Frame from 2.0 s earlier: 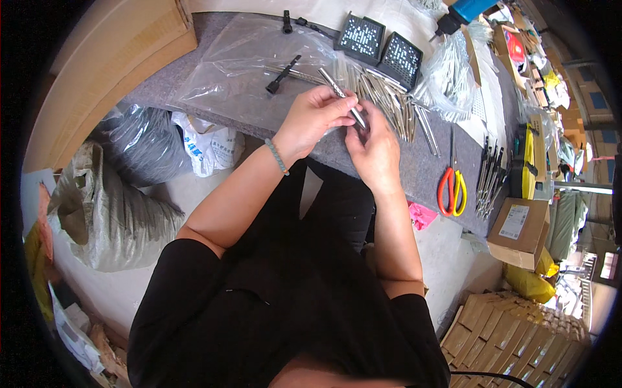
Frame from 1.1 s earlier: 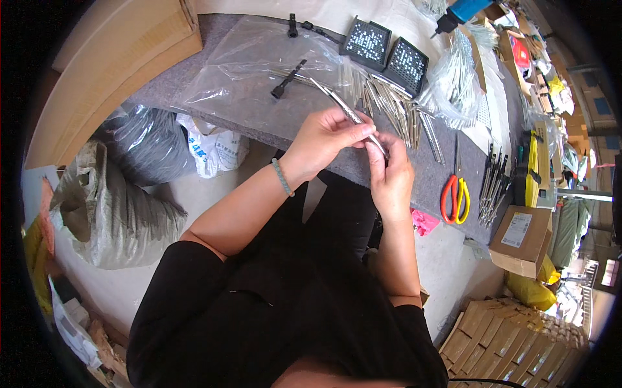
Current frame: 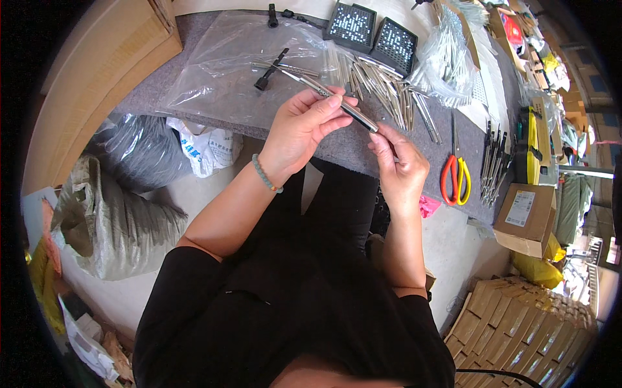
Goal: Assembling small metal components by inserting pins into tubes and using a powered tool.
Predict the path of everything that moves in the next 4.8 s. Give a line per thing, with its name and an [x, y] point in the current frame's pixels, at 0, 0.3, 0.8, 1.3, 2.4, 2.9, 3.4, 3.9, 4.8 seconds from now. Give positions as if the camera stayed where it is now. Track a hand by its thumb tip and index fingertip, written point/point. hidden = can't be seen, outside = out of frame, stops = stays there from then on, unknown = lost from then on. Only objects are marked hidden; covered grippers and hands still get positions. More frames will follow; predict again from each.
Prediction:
long thin silver rod: [322, 93] [321, 92] [317, 93] [316, 98] [325, 106] stops
short silver metal pin: hidden hidden hidden hidden hidden [381, 102] [378, 112] [375, 123] [376, 125]
left hand: [332, 98]/[343, 95] [331, 96]/[340, 93] [330, 100]/[336, 93] [334, 111]/[340, 97] [351, 122]/[356, 113] [357, 127]/[358, 117] [355, 125]/[355, 115] [355, 124]/[357, 114] [355, 123]/[364, 117]
right hand: [372, 138]/[378, 128] [370, 136]/[377, 125] [365, 135]/[368, 125] [364, 138]/[380, 120] [366, 125]/[369, 116] [386, 113]/[391, 102] [382, 126]/[384, 109] [366, 127]/[371, 119] [385, 132]/[390, 127]

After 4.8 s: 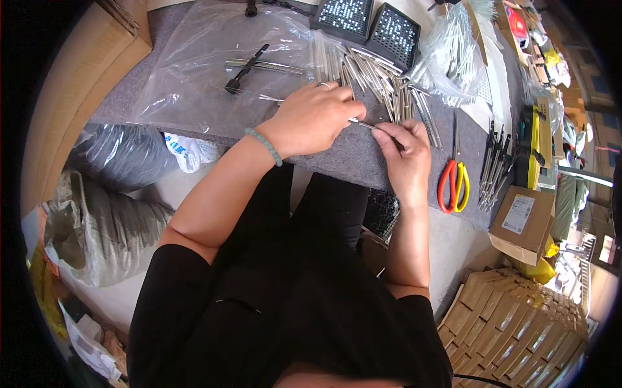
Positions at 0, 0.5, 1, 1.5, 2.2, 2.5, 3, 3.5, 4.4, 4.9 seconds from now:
right hand: [380, 135]/[385, 129] [367, 133]/[372, 123] [365, 133]/[370, 122] [441, 74]/[455, 67] unknown

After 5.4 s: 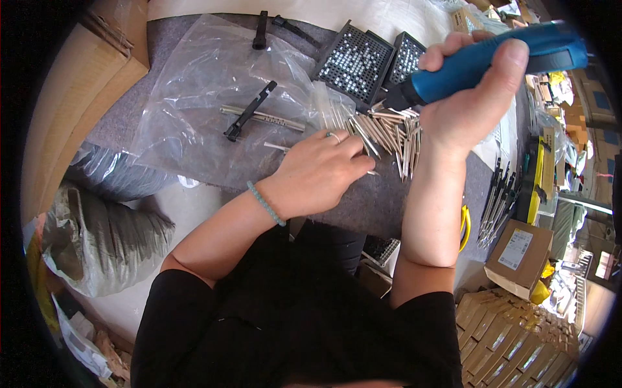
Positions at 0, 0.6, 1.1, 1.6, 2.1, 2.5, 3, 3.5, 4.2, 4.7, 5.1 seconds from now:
blue electric screwdriver: [486, 66] [490, 115] [491, 117] [485, 131] [477, 140] [478, 147] [481, 146] [519, 98] [488, 51] [505, 82] [502, 99]
left hand: [353, 176]/[365, 166] [367, 167]/[370, 153] [366, 163]/[366, 151] [358, 174]/[361, 159] [356, 173]/[357, 162] [355, 173]/[354, 163] [355, 173]/[355, 162] [356, 177]/[362, 170] [352, 180]/[360, 170] [365, 148]/[365, 122] [364, 145]/[359, 132]
right hand: [519, 52]/[472, 37] [518, 105]/[466, 81] [508, 100]/[476, 89] [506, 131]/[458, 94] [482, 140]/[457, 108] [478, 165]/[449, 114] [481, 190]/[425, 105] [544, 104]/[509, 68] [497, 42]/[478, 37] [558, 98]/[491, 45] [566, 133]/[493, 54]

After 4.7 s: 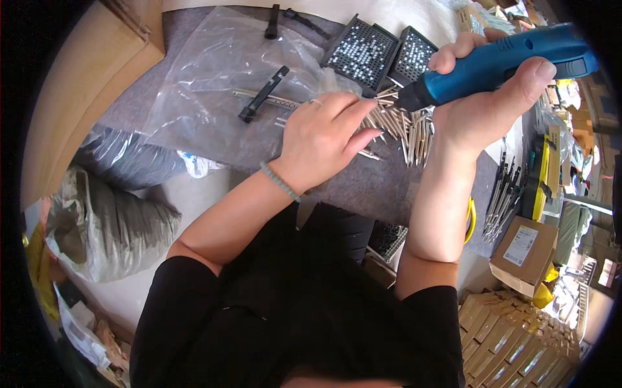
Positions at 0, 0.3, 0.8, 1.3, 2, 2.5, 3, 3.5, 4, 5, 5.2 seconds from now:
perforated silver metal tube: [338, 143] [338, 143] [338, 143] [338, 143] [340, 142] [339, 141] [340, 142] [342, 138] [344, 141] [349, 162] [356, 170]
long thin silver rod: [320, 136] [320, 136] [320, 136] [320, 136] [320, 135] [319, 136] [320, 136] [322, 131] [327, 133] [357, 187] [357, 192]
short silver metal pin: [370, 155] [370, 155] [370, 155] [370, 155] [374, 151] [374, 149] [372, 150] [374, 149] [376, 154] [328, 121] [344, 129]
blue electric screwdriver: [500, 66] [505, 93] [506, 94] [503, 101] [482, 141] [473, 133] [467, 130] [483, 139] [547, 65] hidden hidden
long black plastic part: [263, 94] [263, 94] [263, 94] [263, 94] [263, 94] [263, 94] [263, 94] [263, 94] [263, 94] [240, 86] [261, 88]
left hand: [370, 134]/[371, 108] [369, 131]/[365, 117] [372, 132]/[363, 119] [375, 140]/[364, 122] [361, 155]/[362, 144] [361, 155]/[362, 144] [361, 155]/[361, 144] [361, 155]/[362, 144] [363, 157]/[368, 146] [236, 88]/[250, 72] [252, 90]/[268, 77]
right hand: [548, 76]/[486, 34] [556, 104]/[486, 40] [552, 105]/[474, 44] [552, 117]/[476, 49] [518, 144]/[458, 84] [508, 143]/[449, 82] [492, 148]/[436, 80] [493, 147]/[428, 74] [549, 35]/[525, 26] [336, 132]/[335, 120] [344, 146]/[336, 134]

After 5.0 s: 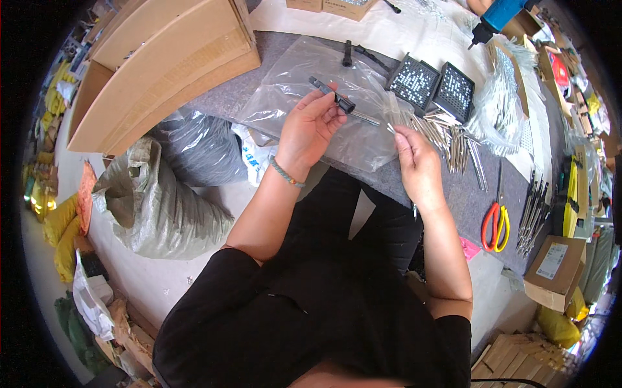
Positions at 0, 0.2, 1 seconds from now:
perforated silver metal tube: [406, 163] [411, 169] [419, 176]
long thin silver rod: [411, 185] [411, 189] [438, 212]
short silver metal pin: [392, 129] [403, 137] [398, 147]
long black plastic part: [331, 94] [346, 98] [360, 104]
left hand: [327, 96]/[337, 87] [338, 99]/[350, 92] [356, 105]/[365, 97]
right hand: [397, 138]/[396, 130] [403, 149]/[397, 141] [401, 158]/[403, 146]

